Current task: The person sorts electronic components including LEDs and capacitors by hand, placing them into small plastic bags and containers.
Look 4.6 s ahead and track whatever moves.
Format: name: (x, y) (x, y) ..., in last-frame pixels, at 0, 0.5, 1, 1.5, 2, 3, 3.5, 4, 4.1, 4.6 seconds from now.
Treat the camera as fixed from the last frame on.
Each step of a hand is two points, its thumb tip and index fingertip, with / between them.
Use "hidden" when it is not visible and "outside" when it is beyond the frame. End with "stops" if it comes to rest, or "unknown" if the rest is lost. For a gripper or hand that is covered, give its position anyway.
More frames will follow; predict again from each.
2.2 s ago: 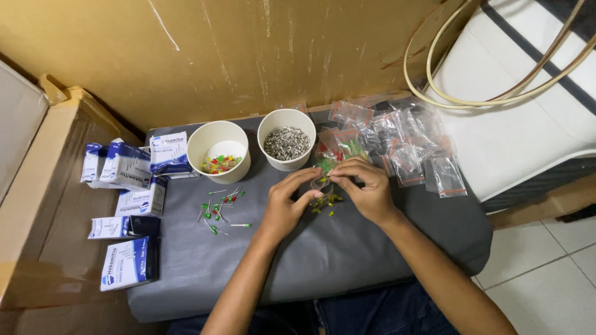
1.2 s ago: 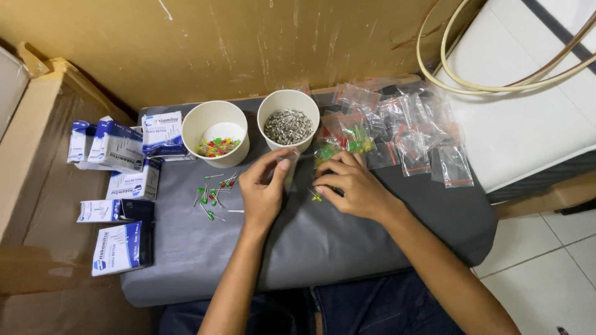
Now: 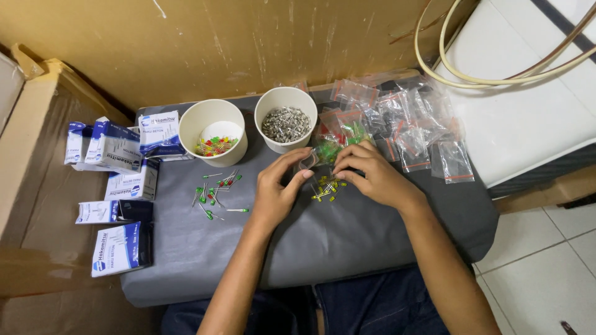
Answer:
small clear zip bag: (305, 163) (307, 165) (318, 173) (319, 172) (310, 164) (318, 170) (315, 166) (309, 162) stops
yellow LED: hidden hidden hidden hidden (333, 180) (326, 168) hidden hidden hidden hidden
left hand: (311, 170)/(310, 153) (314, 171)/(311, 153) (325, 183)/(319, 163) (327, 184)/(321, 164) (319, 175)/(309, 158) (326, 182)/(317, 162) (322, 178)/(315, 160) (316, 172)/(308, 156) stops
right hand: (336, 177)/(335, 175) (339, 180)/(341, 177) (339, 163)/(340, 162) (341, 159)/(341, 161) (342, 179)/(342, 170) (339, 163)/(338, 164) (337, 164)/(334, 162) (335, 186)/(333, 180) (334, 184)/(333, 181) (334, 175)/(332, 177)

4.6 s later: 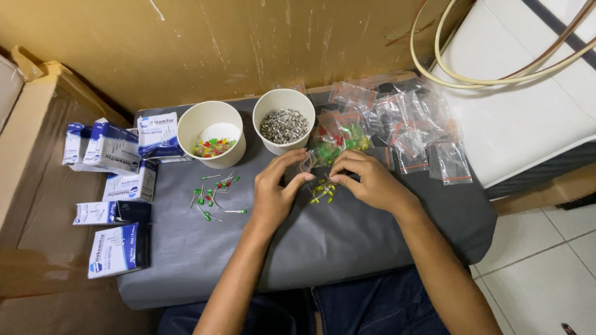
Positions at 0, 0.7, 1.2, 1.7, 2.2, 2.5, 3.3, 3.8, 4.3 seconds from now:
yellow LED: hidden hidden (331, 181) (329, 176) (323, 166) (318, 168) hidden hidden hidden
left hand: (313, 173)/(305, 157) (322, 183)/(315, 164) (317, 179)/(310, 162) (316, 178)/(309, 162) (321, 181)/(314, 163) (321, 181)/(315, 164) (316, 177)/(310, 161) stops
right hand: (332, 177)/(329, 178) (334, 164)/(333, 164) (341, 177)/(335, 173) (338, 167)/(339, 169) (336, 157)/(334, 159) (332, 162)/(328, 162) (335, 186)/(336, 184) (336, 182)/(337, 181) (336, 175)/(335, 175)

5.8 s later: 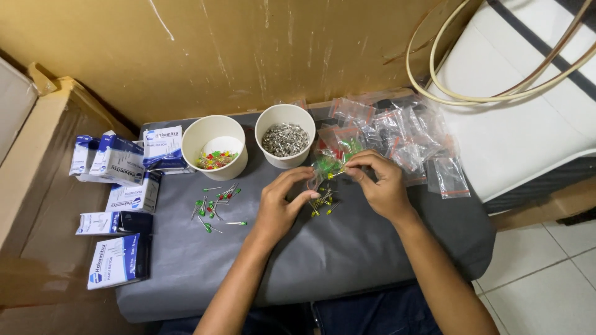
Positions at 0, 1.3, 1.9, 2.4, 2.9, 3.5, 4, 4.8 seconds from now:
yellow LED: hidden hidden (322, 193) (322, 190) (325, 175) hidden hidden hidden
yellow LED: hidden hidden hidden hidden hidden hidden (323, 195) (327, 175)
right hand: (346, 168)/(345, 166) (333, 174)/(337, 171) (333, 192)/(328, 188) (334, 182)/(334, 184) (341, 168)/(338, 171) (337, 172)/(333, 166) (336, 188)/(336, 188) (341, 169)/(339, 171)

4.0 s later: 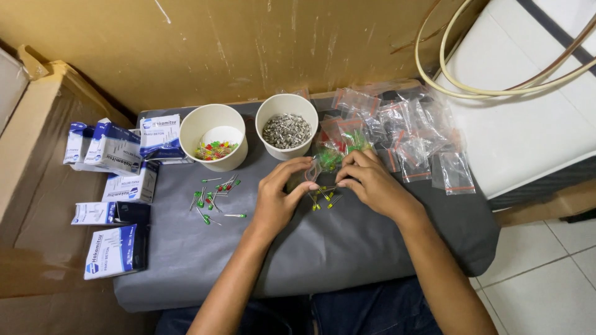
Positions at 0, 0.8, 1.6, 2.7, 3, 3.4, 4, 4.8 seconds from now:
yellow LED: (326, 189) (330, 168) hidden hidden hidden hidden hidden hidden
yellow LED: hidden hidden hidden (341, 187) (349, 186) (349, 185) (342, 191) (334, 172)
right hand: (339, 182)/(339, 182) (346, 163)/(343, 165) (338, 175)/(335, 172) (342, 167)/(339, 168) (341, 166)/(341, 160) (339, 170)/(339, 163) (341, 192)/(343, 184) (335, 170)/(339, 169)

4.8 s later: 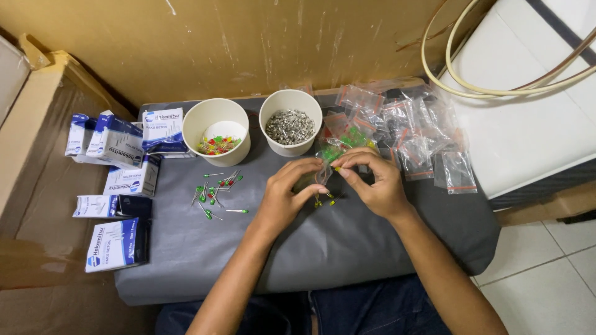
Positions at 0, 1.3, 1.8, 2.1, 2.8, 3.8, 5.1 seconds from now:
small clear zip bag: (321, 174) (314, 171) (318, 174) (317, 172) (304, 161) (317, 172) (311, 162)
yellow LED: (332, 202) (335, 176) (327, 173) hidden hidden hidden hidden
yellow LED: hidden hidden hidden hidden (317, 201) (331, 171) hidden
left hand: (328, 187)/(322, 167) (322, 182)/(316, 164) (325, 186)/(320, 167) (324, 184)/(319, 166) (304, 166)/(306, 154) (322, 179)/(319, 164) (313, 169)/(311, 156)
right hand: (338, 168)/(342, 167) (342, 170)/(341, 173) (337, 169)/(338, 168) (341, 167)/(341, 156) (330, 194)/(330, 191) (335, 165)/(333, 166) (326, 202)/(325, 199)

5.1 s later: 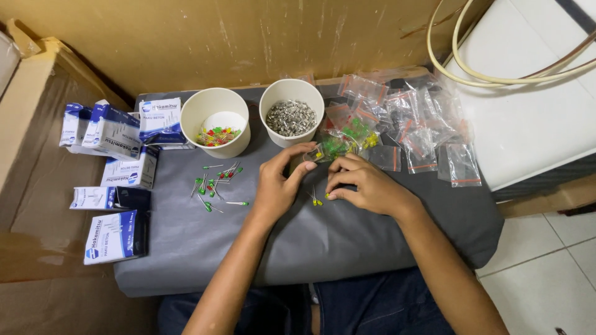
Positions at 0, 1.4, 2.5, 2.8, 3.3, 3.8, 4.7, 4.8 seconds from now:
small clear zip bag: (313, 154) (322, 167) (310, 153) (308, 151) (316, 157) stops
yellow LED: (328, 196) (330, 165) hidden hidden hidden hidden hidden hidden
yellow LED: (319, 203) (319, 203) (320, 194) (325, 190) (326, 156) (326, 163) hidden hidden
yellow LED: (315, 202) (315, 202) (315, 202) (325, 197) (320, 188) stops
left hand: (315, 161)/(313, 148) (328, 176)/(325, 159) (311, 157)/(312, 146) (309, 156)/(310, 144) (320, 165)/(318, 149) (328, 175)/(323, 156) (319, 168)/(318, 154) (318, 167)/(318, 153)
right hand: (327, 195)/(327, 192) (337, 160)/(339, 156) (321, 195)/(320, 192) (329, 187)/(329, 187) (346, 158)/(347, 157) (340, 155)/(339, 157) (324, 190)/(326, 185) (324, 190)/(324, 186)

